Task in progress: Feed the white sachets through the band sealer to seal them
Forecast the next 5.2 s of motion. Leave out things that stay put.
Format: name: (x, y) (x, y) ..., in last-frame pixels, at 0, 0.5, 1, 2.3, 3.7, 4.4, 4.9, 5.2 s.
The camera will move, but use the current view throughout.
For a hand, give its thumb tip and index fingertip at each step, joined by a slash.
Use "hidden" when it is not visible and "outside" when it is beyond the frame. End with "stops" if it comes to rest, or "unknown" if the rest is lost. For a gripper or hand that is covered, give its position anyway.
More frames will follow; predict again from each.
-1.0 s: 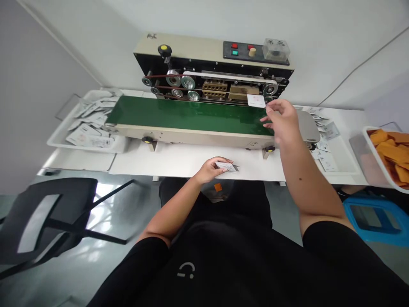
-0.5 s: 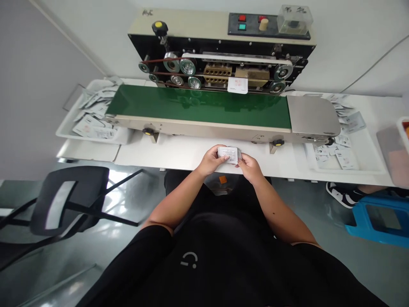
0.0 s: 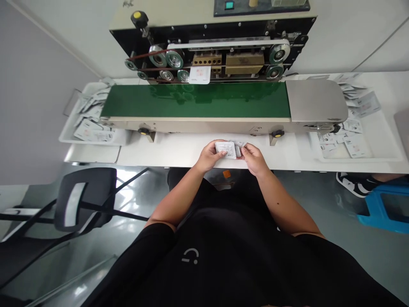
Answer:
white sachet: (240, 148) (241, 142) (269, 136) (111, 88) stops
white sachet: hidden hidden hidden hidden (312, 81) (269, 74) (239, 75) (239, 75)
right hand: (241, 149)/(237, 150) (242, 148)/(239, 146) (266, 140)/(268, 136) (261, 129)/(261, 121) (308, 87)/(303, 83) (274, 76)/(270, 83) (235, 153)/(234, 146) (232, 156)/(229, 155)

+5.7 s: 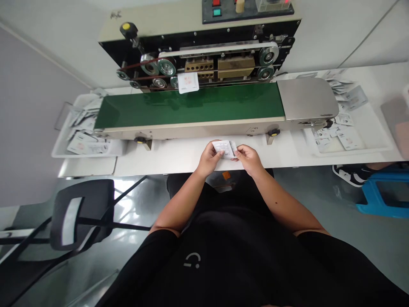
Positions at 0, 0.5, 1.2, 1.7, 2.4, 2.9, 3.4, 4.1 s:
white sachet: hidden (237, 142) (232, 150) (233, 150) (288, 77) (256, 76) (227, 81) (227, 81)
small stack of white sachets: (224, 149) (219, 146) (224, 160) (233, 164) (224, 160) (223, 156) (222, 150) (223, 156)
left hand: (224, 151)/(221, 143) (220, 149)/(218, 142) (227, 161)/(230, 154) (229, 170)/(237, 167) (224, 162)/(229, 157) (224, 160)/(226, 157) (222, 153)/(224, 147) (223, 156)/(226, 156)
right hand: (234, 151)/(234, 154) (240, 147)/(241, 146) (238, 153)/(239, 151) (238, 157)/(238, 153) (294, 85)/(304, 77) (269, 79)/(277, 77) (224, 162)/(224, 163) (230, 160)/(232, 166)

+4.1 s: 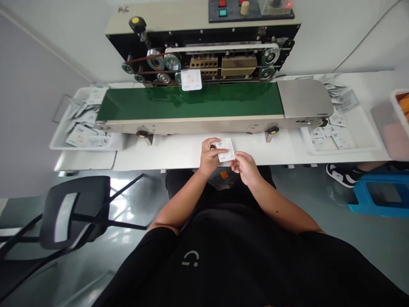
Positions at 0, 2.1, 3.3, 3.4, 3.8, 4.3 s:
small stack of white sachets: (225, 150) (151, 74) (151, 74) (151, 74) (151, 74) hidden
bunch of white sachets: hidden hidden hidden (350, 103) (404, 95) (263, 132)
left hand: (224, 151)/(227, 152) (227, 151)/(227, 146) (228, 149)/(228, 148) (228, 149)/(229, 149) (229, 150)/(230, 150) (231, 155)/(225, 137)
right hand: (231, 155)/(232, 161) (309, 134)/(313, 115) unknown

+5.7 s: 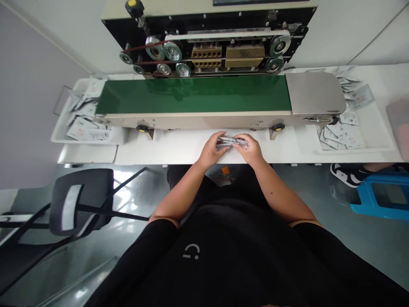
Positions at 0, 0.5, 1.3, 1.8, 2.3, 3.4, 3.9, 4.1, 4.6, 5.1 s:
white sachet: hidden hidden hidden hidden (242, 133) (303, 67) (268, 65) (119, 52) stops
left hand: (229, 148)/(226, 133) (228, 147)/(228, 142) (225, 145)/(221, 133) (228, 148)/(225, 133) (225, 144)/(223, 136) stops
right hand: (234, 145)/(234, 139) (236, 143)/(235, 137) (239, 144)/(244, 138) (232, 142)/(236, 130) (251, 131)/(250, 130) (305, 71)/(317, 66) (278, 59)/(286, 60) (281, 85)/(285, 90) (237, 141)/(237, 144) (261, 128)/(261, 131)

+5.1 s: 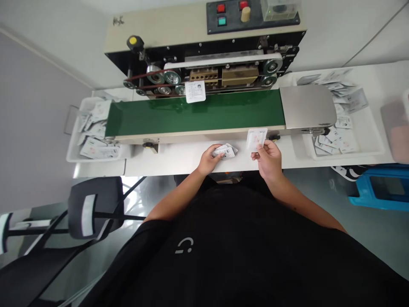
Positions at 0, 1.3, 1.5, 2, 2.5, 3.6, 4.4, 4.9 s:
bunch of white sachets: (225, 151) (225, 150) (225, 149) (234, 151) (235, 150) (231, 151) stops
white sachet: (256, 139) (271, 82) (261, 82) (261, 82) (261, 82) (261, 82) (261, 82) hidden
white sachet: hidden hidden hidden hidden hidden (281, 102) (99, 99) (99, 99)
left hand: (224, 153)/(222, 147) (225, 152)/(222, 147) (225, 152)/(222, 147) (235, 155)/(230, 149) (234, 156)/(229, 151) stops
right hand: (258, 144)/(258, 144) (274, 79)/(289, 75) (286, 80)/(293, 87) (238, 159)/(239, 157) (250, 148)/(249, 150) (289, 103)/(290, 104) (310, 63)/(297, 72) unknown

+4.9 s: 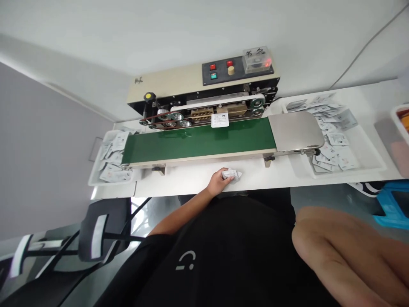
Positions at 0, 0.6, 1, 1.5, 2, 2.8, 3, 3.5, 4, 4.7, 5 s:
bunch of white sachets: (231, 174) (229, 174) (230, 176) (232, 175) (230, 178) (230, 178) (230, 178) (230, 178) (234, 170) (273, 117) (259, 116)
white sachet: hidden hidden hidden hidden (257, 151) (274, 139) (275, 122) (256, 115) (232, 118) stops
left hand: (233, 178)/(230, 174) (232, 178)/(228, 174) (233, 179)/(227, 177) (234, 179)/(227, 177) (234, 179)/(228, 177) (233, 179)/(227, 177) (234, 179)/(228, 178) (233, 178)/(228, 177) (231, 167)/(230, 167) (225, 185)/(225, 180) (224, 183)/(224, 178)

